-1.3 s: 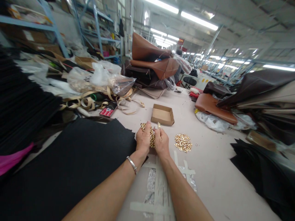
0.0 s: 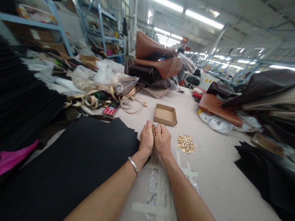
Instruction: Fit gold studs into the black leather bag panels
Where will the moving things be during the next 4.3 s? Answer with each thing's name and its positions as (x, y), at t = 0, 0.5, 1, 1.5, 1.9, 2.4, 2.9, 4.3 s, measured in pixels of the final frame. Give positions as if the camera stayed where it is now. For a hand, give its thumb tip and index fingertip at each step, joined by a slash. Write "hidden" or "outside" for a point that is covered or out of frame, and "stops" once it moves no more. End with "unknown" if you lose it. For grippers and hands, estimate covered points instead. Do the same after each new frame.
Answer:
strip of gold studs: (153, 134) (153, 134) (155, 136) (154, 136) (152, 135) (155, 138) (143, 129) (151, 130)
left hand: (149, 121)/(155, 127) (151, 121)/(156, 128) (152, 121)/(157, 131) (150, 120)/(154, 129) (152, 120)/(154, 129) (143, 116)/(148, 127) (134, 113)/(143, 121) (145, 118)/(151, 127)
right hand: (158, 125)/(154, 130) (157, 125)/(155, 130) (161, 126)/(157, 133) (160, 126)/(154, 130) (156, 127)/(153, 131) (166, 125)/(159, 127) (153, 115)/(151, 121) (155, 128)/(152, 132)

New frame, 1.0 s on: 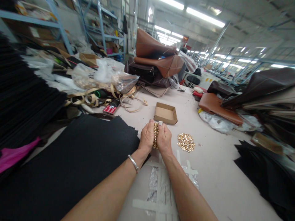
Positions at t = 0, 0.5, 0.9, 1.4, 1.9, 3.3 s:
strip of gold studs: (155, 134) (154, 134) (152, 133) (156, 136) (144, 128) (151, 128)
left hand: (153, 120)/(157, 129) (151, 119)/(155, 127) (152, 118)/(154, 127) (143, 115)/(149, 126) (134, 111)/(143, 119) (145, 116)/(152, 125)
right hand: (161, 124)/(158, 131) (160, 124)/(155, 128) (157, 125)/(154, 129) (167, 123)/(159, 125) (153, 113)/(152, 120) (155, 126)/(152, 130)

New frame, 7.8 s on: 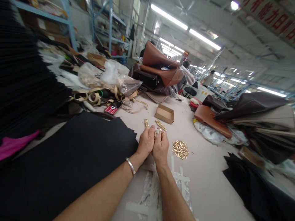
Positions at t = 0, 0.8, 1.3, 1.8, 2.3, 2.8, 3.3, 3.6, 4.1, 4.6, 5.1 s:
strip of gold studs: hidden (151, 134) (153, 134) (155, 133) (145, 125) (147, 134) (145, 131) (148, 133) (147, 127) (149, 130) (150, 133)
strip of gold studs: hidden hidden hidden hidden (160, 134) (160, 142) (157, 135) stops
left hand: (153, 126)/(155, 133) (158, 132)/(156, 133) (151, 131)/(152, 128) (150, 125)/(151, 126) (146, 123)/(148, 127) (142, 120)/(148, 124) (144, 119)/(150, 123) (150, 121)/(151, 123) (149, 123)/(151, 123) (151, 124)/(153, 129) (152, 125)/(152, 133)

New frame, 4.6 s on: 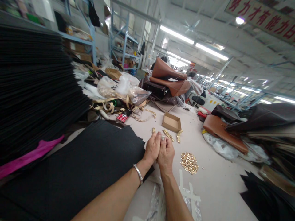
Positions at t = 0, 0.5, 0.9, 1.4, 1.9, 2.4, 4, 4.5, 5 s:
strip of gold studs: (158, 140) (160, 143) (161, 146) (168, 146) (174, 151) (179, 151) hidden (159, 157) (139, 195)
strip of gold studs: hidden hidden (157, 139) (157, 141) (160, 145) (163, 145) (146, 135) stops
left hand: (161, 133)/(162, 139) (161, 134)/(162, 142) (153, 131)/(157, 139) (162, 138)/(159, 138) (173, 151)/(159, 137) (174, 153)/(160, 137) (182, 145)/(182, 144) (161, 163)/(161, 171) (128, 206)/(137, 212)
right hand: (164, 138)/(160, 137) (166, 139)/(162, 143) (168, 138)/(164, 143) (177, 138)/(173, 143) (182, 139)/(179, 141) (189, 139)/(183, 143) unknown

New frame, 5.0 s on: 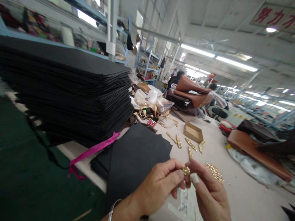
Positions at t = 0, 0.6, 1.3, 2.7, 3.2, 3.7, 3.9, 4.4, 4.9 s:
black leather bag panel: (137, 160) (137, 160) (137, 160) (137, 160) (137, 160) (137, 168) (136, 169) (139, 168) (142, 174)
strip of gold studs: (186, 172) (172, 191) (172, 197) hidden hidden (89, 202) (90, 200) (97, 198) (105, 207)
left hand: (184, 172)/(187, 180) (171, 189)/(174, 202) (171, 194)/(178, 206) (151, 199)/(156, 206) (142, 191)/(150, 195) (106, 190)/(105, 193) (108, 188)/(107, 187) (113, 184)/(114, 181) (123, 203)/(130, 190)
right hand: (193, 177)/(192, 163) (176, 196)/(166, 186) (177, 200)/(170, 207) (153, 203)/(151, 196) (153, 196)/(153, 194) (146, 170)/(147, 170) (146, 172)/(148, 168) (147, 171)/(148, 167) (144, 174)/(144, 172)

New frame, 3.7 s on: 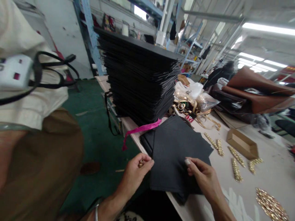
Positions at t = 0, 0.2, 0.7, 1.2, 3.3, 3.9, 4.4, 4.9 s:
black leather bag panel: (177, 155) (177, 155) (179, 155) (184, 162) (224, 205) (225, 206) (226, 206) (224, 211)
strip of gold studs: (141, 163) (143, 163) (147, 163) (157, 173) (185, 200) (183, 208) (182, 215) (180, 211)
left hand: (153, 160)/(151, 163) (156, 160)/(153, 159) (160, 158)/(157, 156) (173, 178)/(175, 170) outside unknown

